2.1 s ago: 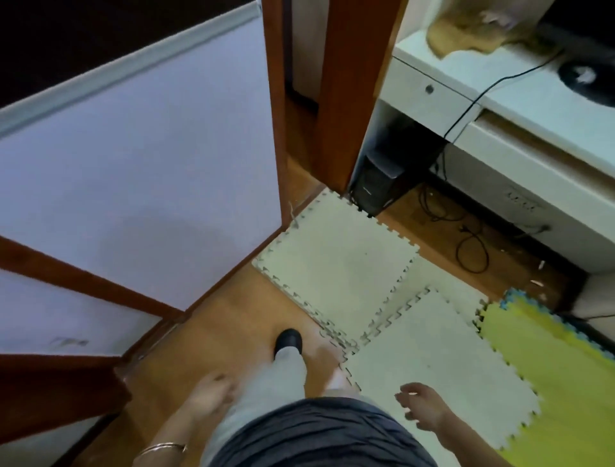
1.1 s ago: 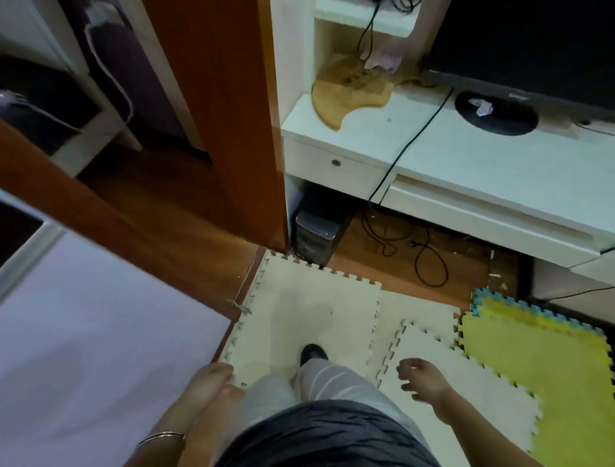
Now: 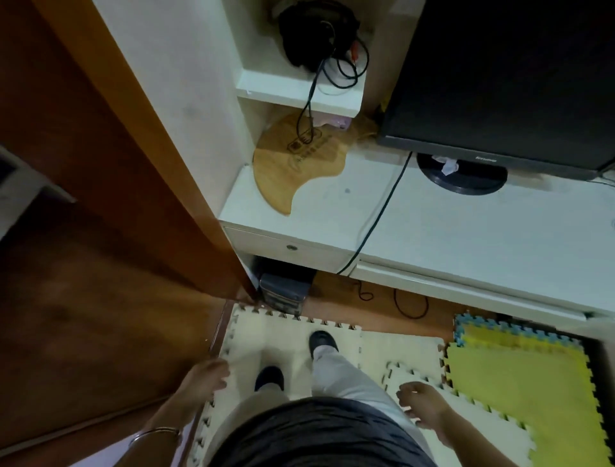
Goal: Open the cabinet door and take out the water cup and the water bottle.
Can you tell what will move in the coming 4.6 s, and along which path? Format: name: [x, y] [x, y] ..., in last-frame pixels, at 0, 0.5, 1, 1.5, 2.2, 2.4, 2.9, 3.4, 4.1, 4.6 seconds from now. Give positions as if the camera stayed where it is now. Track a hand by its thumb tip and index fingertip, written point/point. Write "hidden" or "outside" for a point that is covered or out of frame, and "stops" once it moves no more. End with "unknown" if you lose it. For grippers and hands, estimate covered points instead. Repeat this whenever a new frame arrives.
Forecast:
left hand: [226, 375]/[232, 376] [263, 306]/[265, 306] unknown
right hand: [402, 397]/[398, 399] [384, 266]/[376, 264] outside unknown

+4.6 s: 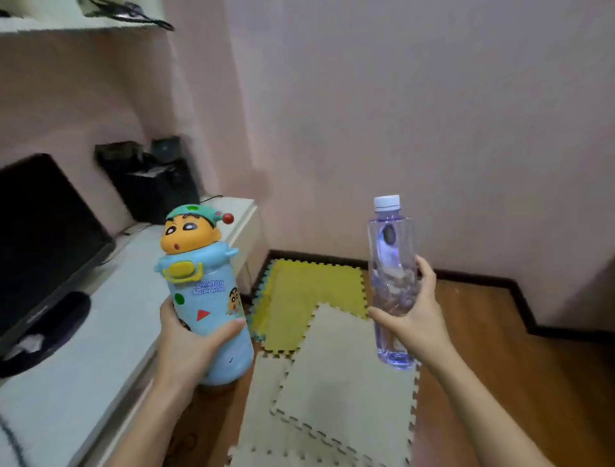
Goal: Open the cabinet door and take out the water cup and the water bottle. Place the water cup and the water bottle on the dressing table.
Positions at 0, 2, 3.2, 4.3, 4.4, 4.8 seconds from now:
blue cartoon character water cup: [205, 297] outside outside outside outside outside
clear purple plastic water bottle: [393, 284] outside outside outside outside outside
left hand: [246, 326]/[208, 297] outside outside outside outside outside
right hand: [367, 313]/[405, 252] outside outside outside outside outside

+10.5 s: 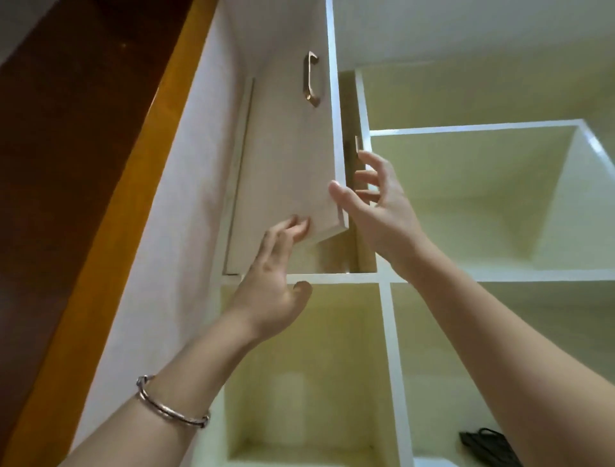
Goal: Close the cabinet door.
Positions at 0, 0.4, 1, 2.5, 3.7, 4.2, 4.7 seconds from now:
white left-hinged cabinet door: [288, 144] [302, 171] [303, 179] hidden hidden hidden hidden
left hand: [313, 278]/[318, 215] [331, 289]/[345, 235] [338, 301]/[345, 246] unknown
right hand: [330, 180]/[353, 147] [369, 222]/[388, 204] [369, 243]/[381, 234] unknown

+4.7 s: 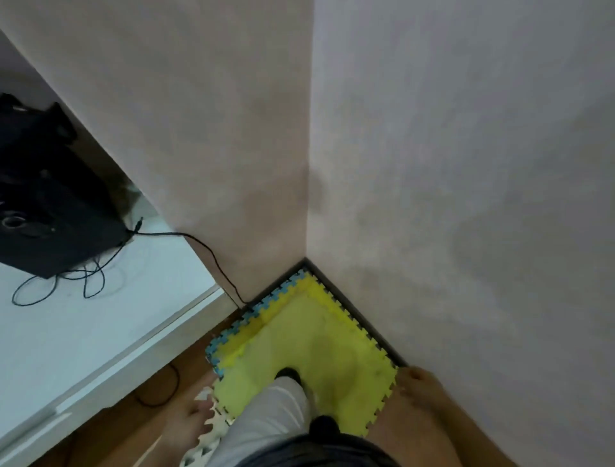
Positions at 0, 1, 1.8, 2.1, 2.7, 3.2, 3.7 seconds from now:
left hand: [212, 401]/[216, 409] [244, 381]/[248, 382] unknown
right hand: [397, 383]/[399, 382] [332, 244]/[334, 245] unknown

